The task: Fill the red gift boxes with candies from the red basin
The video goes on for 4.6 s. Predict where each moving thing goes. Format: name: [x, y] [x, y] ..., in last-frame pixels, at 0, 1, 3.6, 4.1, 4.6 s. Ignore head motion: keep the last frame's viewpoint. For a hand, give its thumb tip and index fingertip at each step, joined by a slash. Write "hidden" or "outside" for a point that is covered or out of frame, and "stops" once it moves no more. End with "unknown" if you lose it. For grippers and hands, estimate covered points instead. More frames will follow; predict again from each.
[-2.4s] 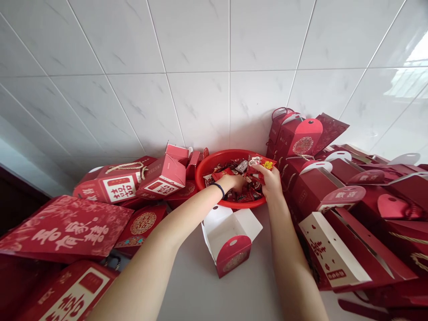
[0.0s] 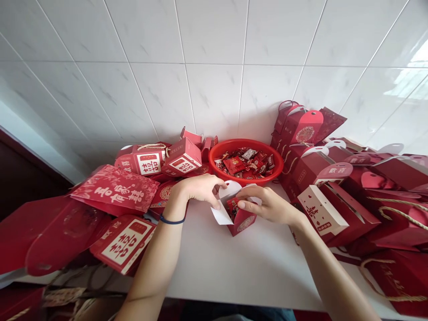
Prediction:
red gift box with rope handles and white label: [183, 159] [183, 159] [183, 159] [185, 157] [193, 156]
left hand: [219, 209]/[227, 193] [227, 207]/[234, 188] [220, 225]/[225, 223] [181, 165]/[164, 151] [181, 167]/[180, 158]
right hand: [236, 204]/[233, 208] [258, 212]/[258, 196] unknown

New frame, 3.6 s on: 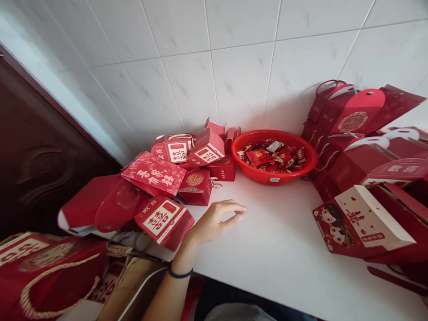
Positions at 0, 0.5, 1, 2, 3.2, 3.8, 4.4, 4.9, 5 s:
red gift box with rope handles and white label: [207, 148] [209, 147] [217, 145] [267, 232] [264, 216] [258, 210] stops
bunch of red wrapped candies: hidden hidden hidden hidden hidden [279, 143] [278, 142] [296, 147] [297, 148]
left hand: [241, 216]/[246, 215] [205, 154]/[191, 140] [205, 156]/[205, 147] [256, 220]/[262, 225] [253, 190]/[249, 186] [259, 142]/[257, 141] [269, 145]/[272, 135] [257, 157]/[265, 156] [255, 153]/[265, 150]

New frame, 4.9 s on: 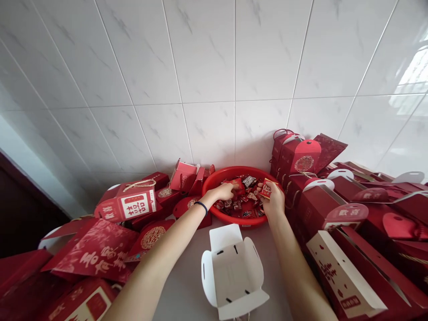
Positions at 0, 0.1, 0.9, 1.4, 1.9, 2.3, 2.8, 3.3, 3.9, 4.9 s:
red candy packet: hidden hidden hidden hidden hidden hidden hidden hidden [241, 185] [255, 181]
left hand: [231, 199]/[240, 196] [229, 195]/[240, 190] [239, 209]/[239, 204] [251, 183]/[246, 185] [255, 197]/[266, 196] [249, 218]/[247, 215] [245, 202]/[247, 197] [242, 213]/[247, 213] [237, 182]/[242, 177] [252, 184]/[250, 175]
right hand: [265, 181]/[266, 182] [266, 179]/[267, 182] [267, 180]/[268, 181] [260, 180]/[260, 180] [268, 180]/[272, 181] [271, 180]/[273, 182] [271, 179]/[272, 182] [270, 180]/[272, 182] [264, 180]/[266, 180] [253, 181]/[256, 178]

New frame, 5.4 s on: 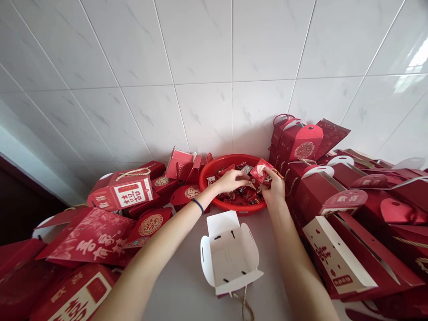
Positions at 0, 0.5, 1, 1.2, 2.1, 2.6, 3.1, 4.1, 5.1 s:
red gift box with rope handles and white label: [230, 257] [230, 257] [230, 257] [230, 257] [228, 269] [229, 263] [233, 263] [240, 262] [239, 266]
bunch of red wrapped candies: [262, 175] [262, 174] [260, 172] [247, 181] [219, 281] [219, 281] [219, 281] hidden hidden
red candy packet: [261, 169] [260, 169] [259, 168] [244, 176] hidden hidden hidden hidden hidden
small red wrapped candy: hidden hidden [232, 192] [222, 257] hidden hidden hidden hidden hidden
left hand: [249, 182]/[251, 181] [257, 192]/[256, 189] [233, 201]/[238, 194] [218, 233]/[229, 222] [201, 253]/[212, 241] [202, 255]/[214, 227] [202, 260]/[215, 239] [228, 270]/[223, 245] [240, 270]/[235, 248]
right hand: [262, 168]/[267, 168] [262, 168]/[267, 168] [260, 165]/[263, 166] [247, 171]/[252, 170] [200, 242]/[216, 253] [218, 236]/[216, 230] [248, 269]/[244, 235] [245, 243]/[247, 230] [258, 256]/[258, 246]

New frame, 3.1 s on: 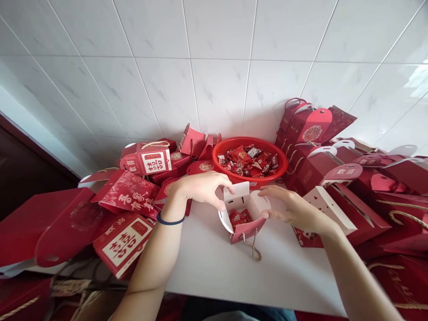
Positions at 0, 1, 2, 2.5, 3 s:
red gift box with rope handles and white label: [244, 217] [249, 218] [247, 221] [252, 220] [252, 222]
left hand: [223, 209]/[231, 197] [243, 217]/[238, 203] [252, 218]/[247, 206] [259, 218]/[248, 210] [262, 204]/[265, 189]
right hand: [261, 214]/[255, 195] [256, 201]/[257, 194] [267, 209]/[265, 206] [282, 208]/[279, 198] [254, 221]/[246, 207]

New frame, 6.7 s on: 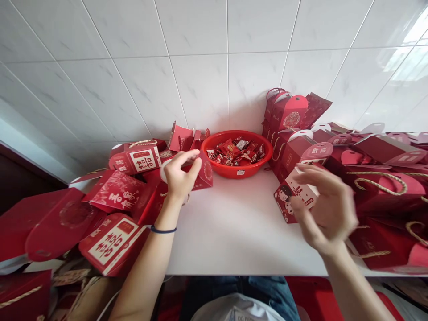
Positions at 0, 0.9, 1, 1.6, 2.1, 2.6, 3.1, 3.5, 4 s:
small red gift box with gold emblem: [199, 173] [248, 208] [253, 209] [242, 206] [233, 197] [239, 196] stops
red and white wrapped candy: hidden hidden hidden hidden hidden hidden hidden [239, 141] [255, 140]
left hand: [197, 157]/[199, 151] [228, 203]/[230, 199] [228, 206]/[228, 201] [244, 218]/[238, 191] [234, 208]/[229, 190] [224, 166]/[228, 163] [232, 166]/[233, 163] [239, 140]/[238, 148] [236, 157]/[237, 158]
right hand: [290, 199]/[302, 171] [252, 197]/[245, 185] [255, 198]/[246, 181] [257, 189]/[248, 185] [246, 182]/[243, 179] [249, 140]/[249, 138] [243, 141]/[245, 141] [238, 142]/[240, 143] [252, 136]/[257, 139]

